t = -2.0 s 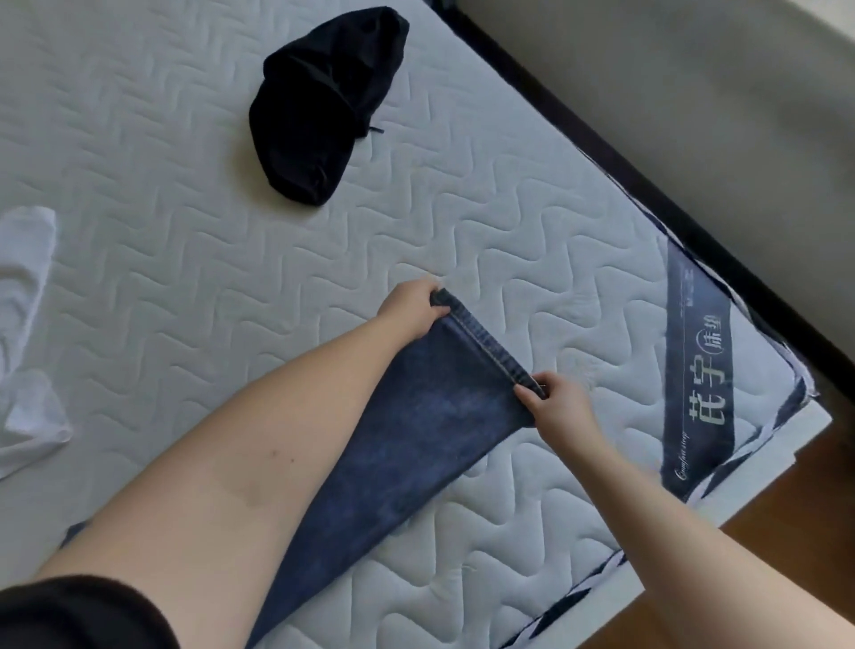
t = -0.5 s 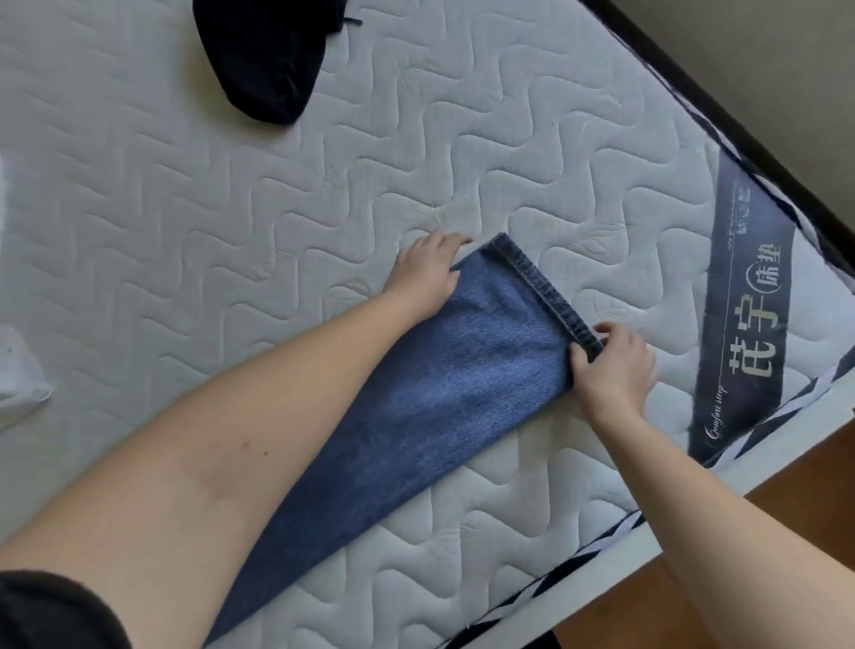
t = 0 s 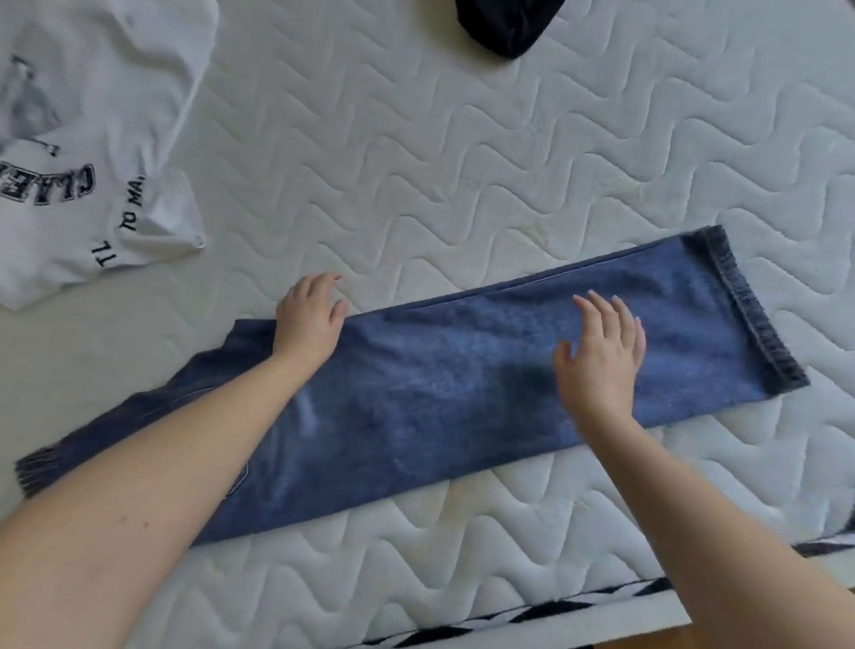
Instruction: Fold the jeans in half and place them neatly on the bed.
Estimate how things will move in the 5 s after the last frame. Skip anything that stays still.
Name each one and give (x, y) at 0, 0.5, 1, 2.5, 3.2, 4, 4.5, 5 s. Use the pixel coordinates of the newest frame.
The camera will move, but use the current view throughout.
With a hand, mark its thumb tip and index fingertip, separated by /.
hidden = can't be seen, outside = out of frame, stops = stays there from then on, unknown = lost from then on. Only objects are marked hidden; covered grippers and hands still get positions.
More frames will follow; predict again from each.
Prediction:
blue denim jeans: (421, 401) (421, 401) (409, 402) (394, 417) (388, 416) (379, 415) (381, 411) (415, 411)
left hand: (339, 302)/(333, 278) (229, 374)/(212, 354) (220, 369)/(209, 367) (253, 438)/(256, 418) (284, 407)/(287, 369) (235, 444)/(240, 406) (257, 407)/(265, 400) (418, 340)/(414, 306)
right hand: (570, 340)/(582, 299) (335, 343)/(323, 304) (320, 334)/(324, 320) (342, 385)/(348, 370) (379, 347)/(384, 331) (415, 353)/(430, 312) (428, 363)/(436, 316) (621, 349)/(643, 306)

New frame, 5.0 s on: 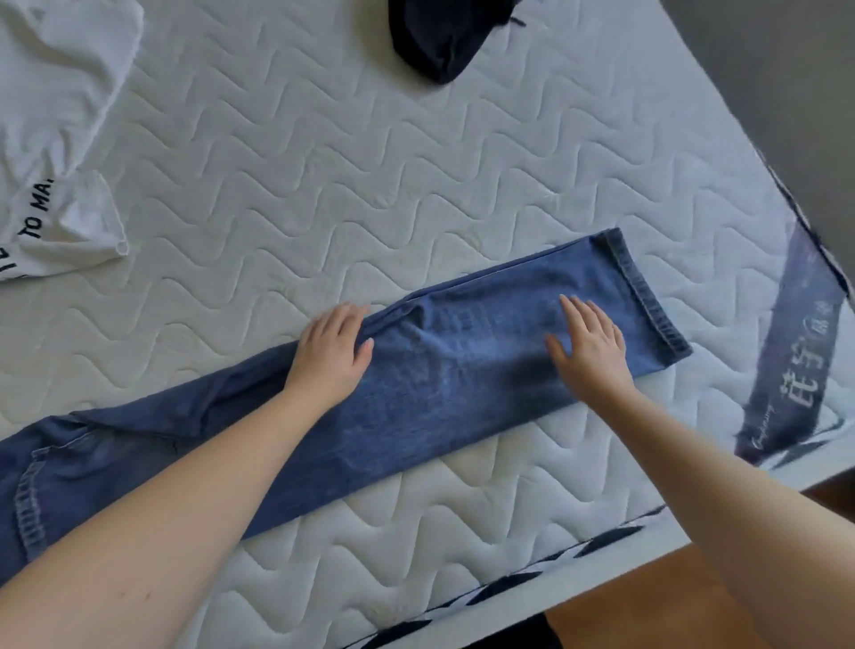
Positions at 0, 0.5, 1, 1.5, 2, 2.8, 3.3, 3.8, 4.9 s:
blue denim jeans: (367, 408) (416, 391) (355, 402) (215, 449) (137, 483) (205, 457) (207, 456) (213, 458) (218, 446)
left hand: (367, 338)/(362, 306) (414, 348)/(392, 310) (414, 358)/(393, 312) (381, 374)/(384, 330) (96, 395)/(132, 394) (154, 424)/(159, 422) (144, 432)/(139, 414) (149, 427)/(138, 434) (214, 481)/(187, 462)
right hand: (551, 335)/(566, 296) (620, 297)/(637, 290) (563, 309)/(543, 268) (326, 366)/(292, 336) (127, 446)/(112, 441) (351, 312)/(365, 287) (350, 314)/(362, 326) (352, 314)/(373, 311) (381, 352)/(409, 329)

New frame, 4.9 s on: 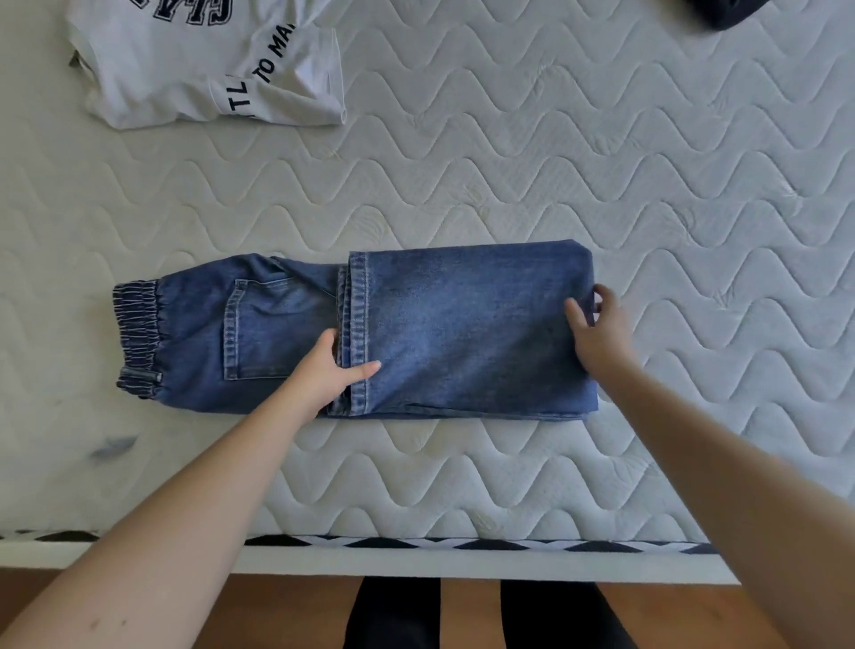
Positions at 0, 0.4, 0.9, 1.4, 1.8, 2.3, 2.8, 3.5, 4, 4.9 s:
blue denim jeans: (381, 332) (379, 331) (378, 333) (380, 333) (390, 332) (431, 338) (519, 346) (541, 344) (391, 345) (373, 336)
left hand: (381, 361)/(352, 337) (366, 359)/(361, 338) (370, 369)/(353, 349) (381, 374)/(358, 350) (387, 323)/(361, 276) (431, 335)/(405, 285) (528, 362)/(518, 302) (518, 337)/(523, 290) (344, 274)/(379, 260) (264, 288)/(253, 283)
right hand: (567, 300)/(592, 287) (511, 433)/(554, 353) (581, 416)/(602, 366) (589, 416)/(587, 388) (589, 292)/(602, 288) (627, 297)/(633, 303) (741, 336)/(742, 339) (777, 334)/(787, 279) (422, 281)/(418, 217) (460, 277)/(494, 248)

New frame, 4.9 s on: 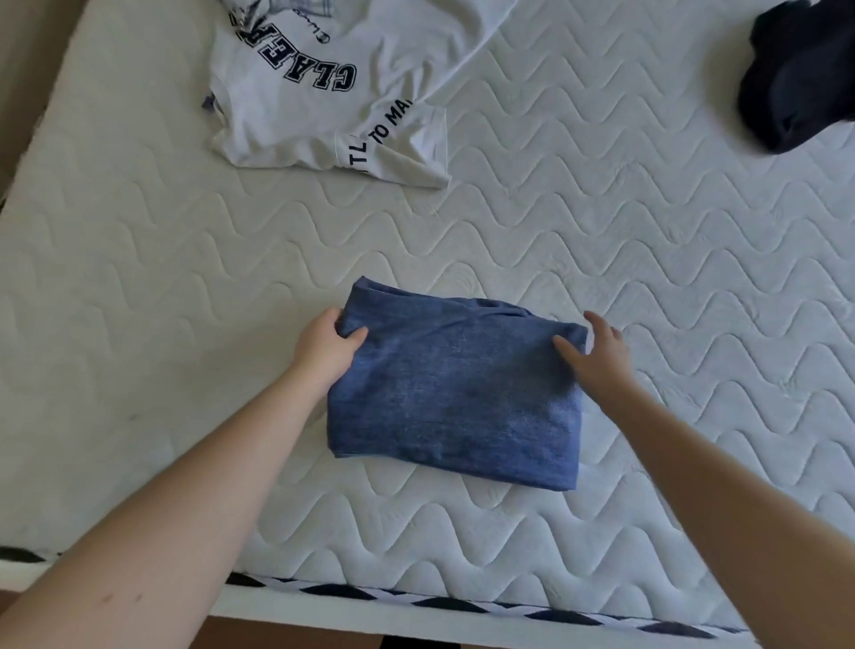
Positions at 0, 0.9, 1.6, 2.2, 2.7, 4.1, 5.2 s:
blue denim jeans: (457, 385) (456, 392) (559, 258) (534, 358) (535, 365) outside hidden
left hand: (366, 329)/(355, 323) (398, 342)/(399, 309) (426, 256)/(472, 212) (415, 412)/(458, 380) (434, 380)/(419, 365) outside/(780, 401) unknown
right hand: (555, 340)/(583, 317) (550, 348)/(558, 337) (697, 273)/(695, 234) (650, 458)/(632, 424) (642, 406)/(658, 383) outside unknown

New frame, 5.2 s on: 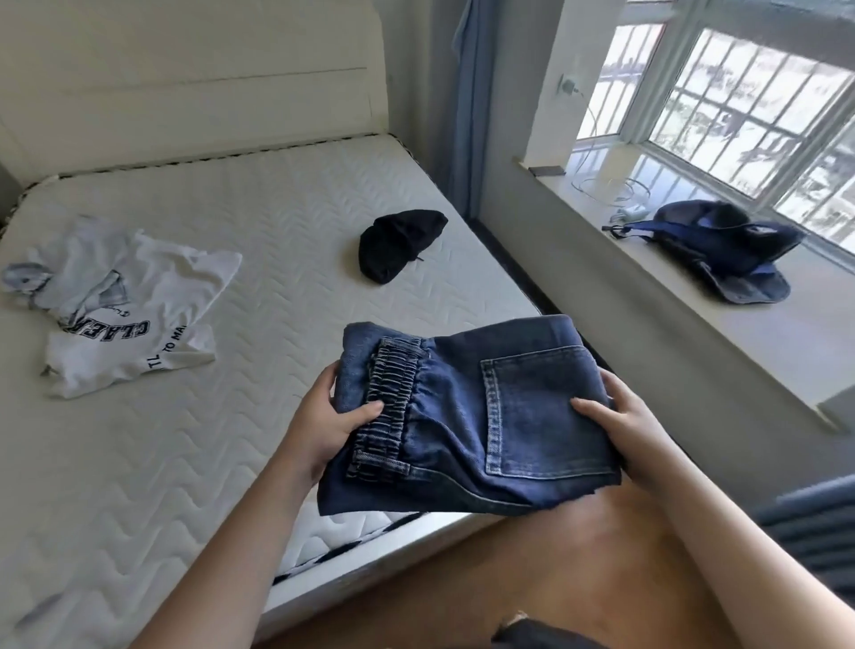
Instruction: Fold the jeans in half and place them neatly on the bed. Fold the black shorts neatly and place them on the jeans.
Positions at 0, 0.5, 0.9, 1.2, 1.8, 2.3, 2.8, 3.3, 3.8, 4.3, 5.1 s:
blue denim jeans: (470, 418) (632, 390) (640, 344) (594, 306) (571, 265) (538, 254) (485, 283) (473, 299) stops
left hand: (382, 406)/(361, 365) (562, 370)/(545, 334) (570, 335)/(558, 304) (533, 304)/(521, 280) (524, 261)/(501, 246) (501, 258)/(483, 243) (453, 286)/(440, 276) (442, 317)/(438, 328) (447, 311)/(432, 301) (473, 324)/(468, 309) (582, 248)/(552, 241)
right hand: (569, 399)/(572, 365) (720, 393)/(722, 355) (716, 340)/(713, 308) (662, 298)/(659, 268) (630, 255)/(624, 235) (579, 244)/(573, 234) (518, 277)/(515, 266) (508, 301)/(514, 304) (510, 301)/(513, 284) (504, 309)/(500, 299) (609, 230)/(596, 218)

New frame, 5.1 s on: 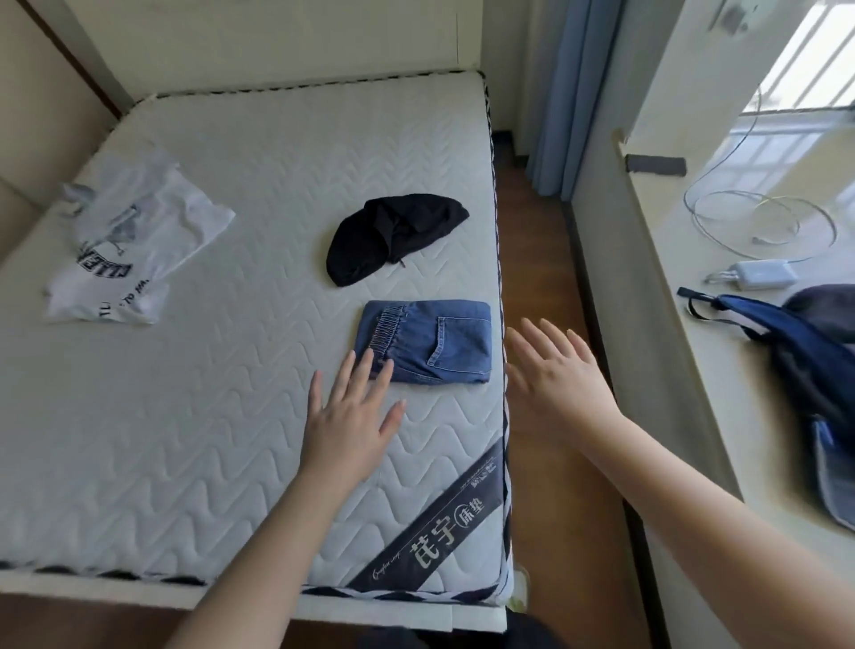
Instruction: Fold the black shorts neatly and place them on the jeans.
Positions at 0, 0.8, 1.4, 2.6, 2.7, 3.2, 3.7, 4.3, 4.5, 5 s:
left hand: (401, 399)/(387, 358) (410, 620)/(411, 521) (634, 403)/(608, 345) (511, 184)/(501, 160) (511, 175)/(497, 153) (485, 172)/(467, 150) (449, 201)/(430, 182) (453, 239)/(434, 224) (450, 243)/(430, 225) (433, 242)/(428, 233)
right hand: (508, 368)/(512, 331) (580, 575)/(581, 508) (721, 394)/(706, 350) (582, 158)/(571, 136) (575, 150)/(562, 129) (520, 129)/(502, 119) (471, 163)/(452, 152) (463, 217)/(445, 212) (463, 226)/(443, 221) (450, 213)/(439, 215)

